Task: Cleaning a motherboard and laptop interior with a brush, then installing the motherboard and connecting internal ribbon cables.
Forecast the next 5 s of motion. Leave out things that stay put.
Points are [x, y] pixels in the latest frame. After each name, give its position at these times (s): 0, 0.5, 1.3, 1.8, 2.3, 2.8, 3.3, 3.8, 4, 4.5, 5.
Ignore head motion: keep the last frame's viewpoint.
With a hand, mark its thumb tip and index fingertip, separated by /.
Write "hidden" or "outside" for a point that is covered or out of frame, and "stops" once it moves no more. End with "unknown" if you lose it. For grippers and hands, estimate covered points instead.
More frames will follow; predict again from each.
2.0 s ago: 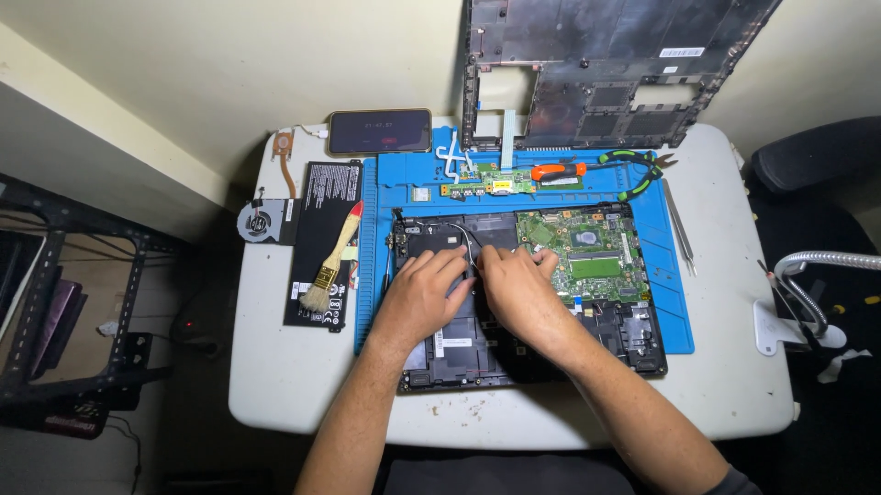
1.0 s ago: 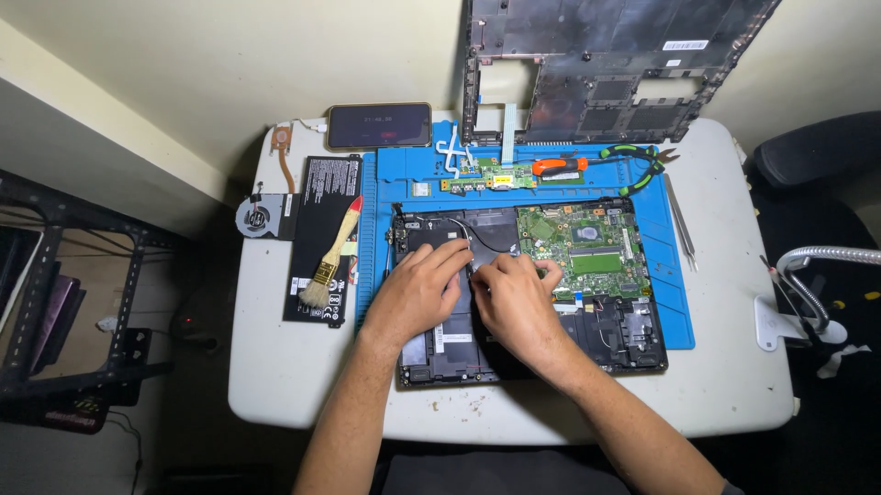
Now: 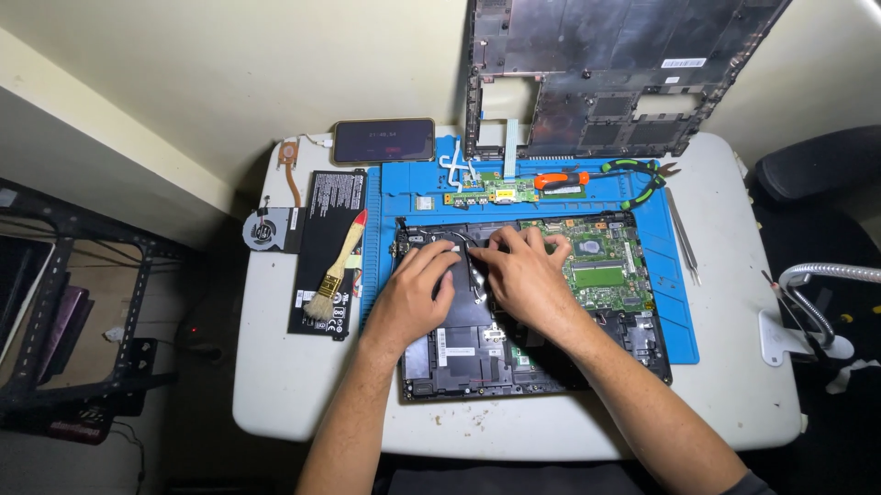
left hand: [447, 275]/[463, 260] [437, 257]/[457, 235] [456, 228]/[456, 223] [461, 238]/[457, 229] [463, 228]/[467, 235] [458, 220]/[461, 234] [457, 222]/[462, 234] [463, 277]/[472, 280] [464, 291]/[473, 290] [469, 293]/[471, 292] [472, 293]/[476, 292]
right hand: [498, 271]/[479, 261] [491, 275]/[479, 265] [488, 281]/[480, 262] [490, 282]/[481, 262] [498, 286]/[500, 270] [488, 297]/[489, 283] [487, 303]/[483, 279] [488, 311]/[492, 280] [490, 309]/[494, 282] [488, 311]/[486, 291] [569, 292]/[565, 283]

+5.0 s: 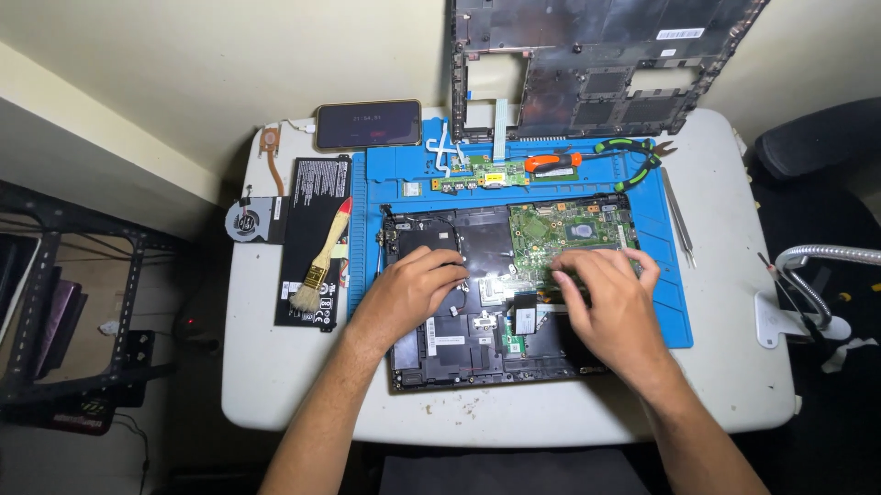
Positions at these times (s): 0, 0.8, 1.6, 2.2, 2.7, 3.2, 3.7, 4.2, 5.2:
left hand: [460, 282]/[464, 281] [498, 299]/[501, 295] [516, 276]/[527, 262] [512, 276]/[521, 255] [506, 308]/[506, 274] [507, 258]/[536, 233] [513, 251]/[536, 231] [546, 207]/[549, 207] [548, 203]/[540, 199]
right hand: [559, 278]/[555, 269] [612, 271]/[612, 247] [621, 265]/[626, 235] [645, 236]/[645, 223] [630, 230]/[635, 230] [638, 228]/[623, 213] [637, 237]/[608, 216] [601, 242]/[568, 220] [585, 239]/[564, 221]

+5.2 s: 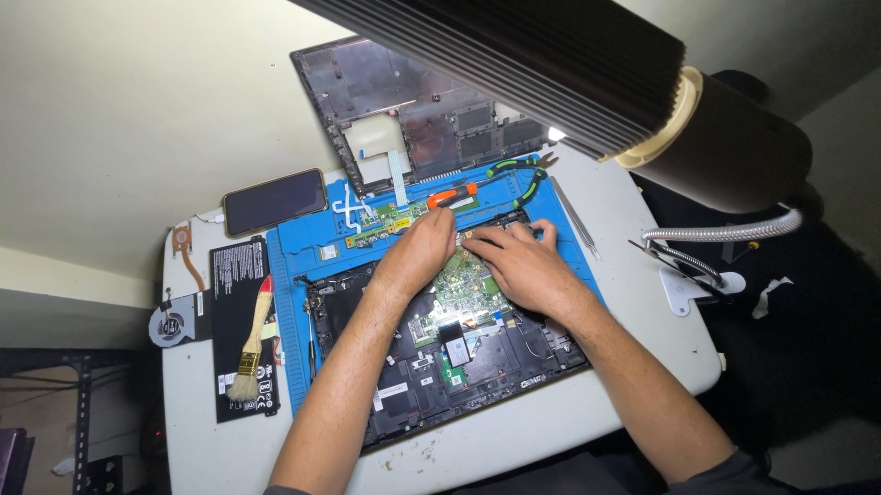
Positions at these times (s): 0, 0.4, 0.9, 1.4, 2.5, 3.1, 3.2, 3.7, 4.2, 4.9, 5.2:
left hand: [456, 235]/[449, 233] [452, 234]/[451, 235] [453, 235]/[452, 235] [457, 238]/[452, 241] [447, 240]/[459, 241] [447, 252]/[443, 246] [449, 250]/[446, 244] [449, 247]/[446, 239] [445, 236]/[457, 237] [451, 236]/[454, 237] [452, 237]/[451, 238]
right hand: [491, 262]/[471, 249] [488, 261]/[468, 250] [491, 264]/[467, 248] [481, 256]/[469, 239] [459, 244]/[459, 238] [453, 241]/[451, 238] [454, 238]/[454, 237] [463, 237]/[465, 234] stops

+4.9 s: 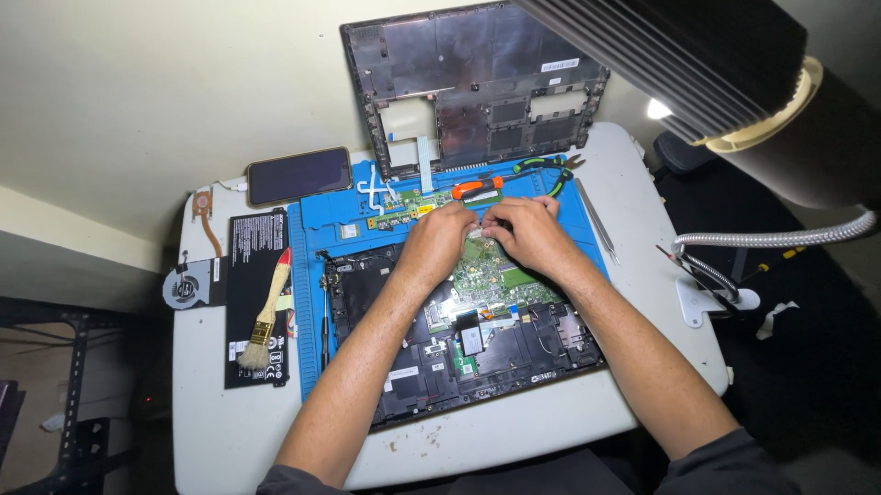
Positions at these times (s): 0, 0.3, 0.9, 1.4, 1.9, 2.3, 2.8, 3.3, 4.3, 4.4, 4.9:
left hand: [475, 226]/[477, 227] [476, 227]/[474, 228] [477, 225]/[470, 229] [469, 240]/[465, 238] [473, 236]/[468, 236] [473, 236]/[468, 237] [466, 234]/[464, 234] [472, 238]/[468, 236] [461, 240]/[460, 231] [456, 246]/[456, 235] [415, 296]/[416, 283]
right hand: [485, 234]/[487, 228] [486, 233]/[488, 228] [486, 234]/[488, 228] [487, 232]/[487, 229] [485, 233]/[487, 227] [483, 232]/[486, 229] [485, 233]/[488, 230] [490, 240]/[493, 225] [483, 235]/[481, 227] [483, 238]/[480, 230] [483, 255]/[476, 241]

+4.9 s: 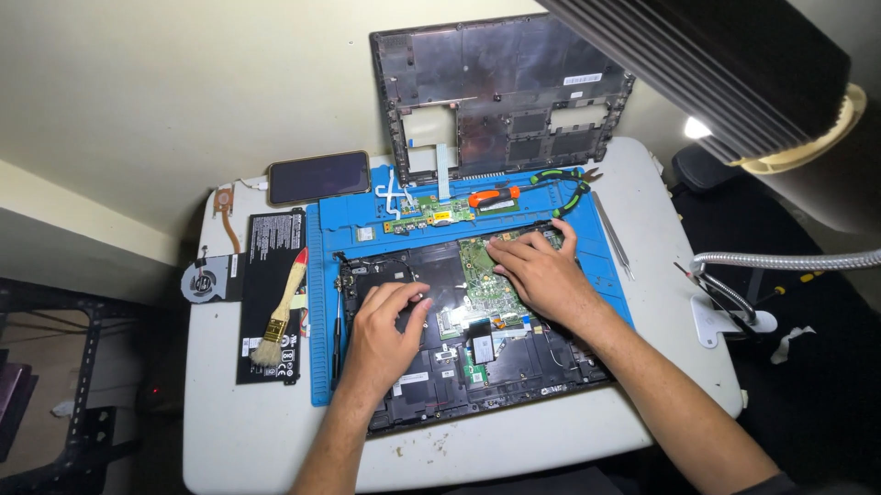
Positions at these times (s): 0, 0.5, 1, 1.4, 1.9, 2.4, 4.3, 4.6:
wooden paintbrush with red tip: [281, 311] [281, 311] [281, 311] [294, 271] [282, 189] [264, 195] hidden hidden
left hand: [426, 303]/[428, 290] [439, 323]/[439, 304] [359, 287]/[362, 277] [307, 267]/[294, 256] [290, 184]/[289, 183] [275, 183]/[276, 172] unknown
right hand: [495, 265]/[488, 251] [480, 293]/[480, 263] [478, 288]/[482, 260] [491, 310]/[490, 276] [540, 354]/[532, 321] [555, 344]/[552, 311] [604, 327]/[613, 315] [600, 328]/[609, 315]

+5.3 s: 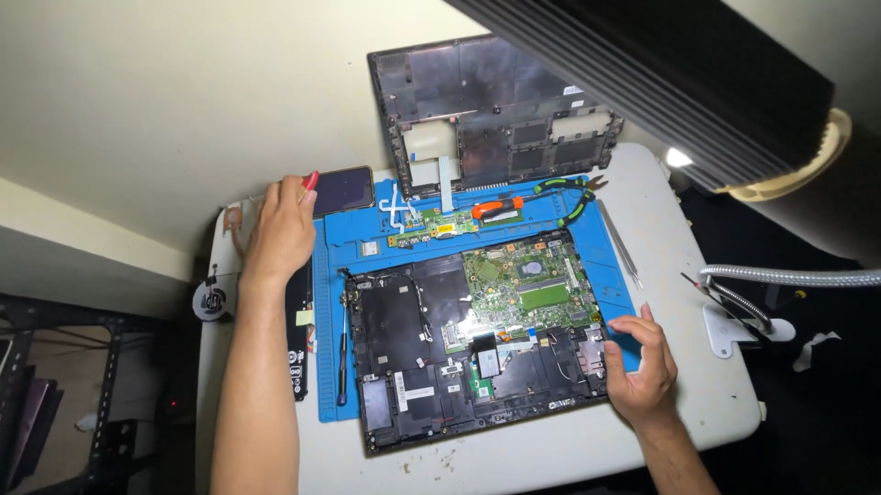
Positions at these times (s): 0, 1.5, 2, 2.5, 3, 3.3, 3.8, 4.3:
wooden paintbrush with red tip: [289, 209] [274, 284] [367, 312] [378, 330] [359, 308] [325, 294] [293, 264] [296, 259]
left hand: [306, 190]/[304, 193] [270, 272]/[275, 268] [367, 300]/[360, 301] [372, 308]/[369, 311] [366, 295]/[362, 298] [338, 286]/[337, 299] [308, 250]/[303, 250] [313, 248]/[304, 247]

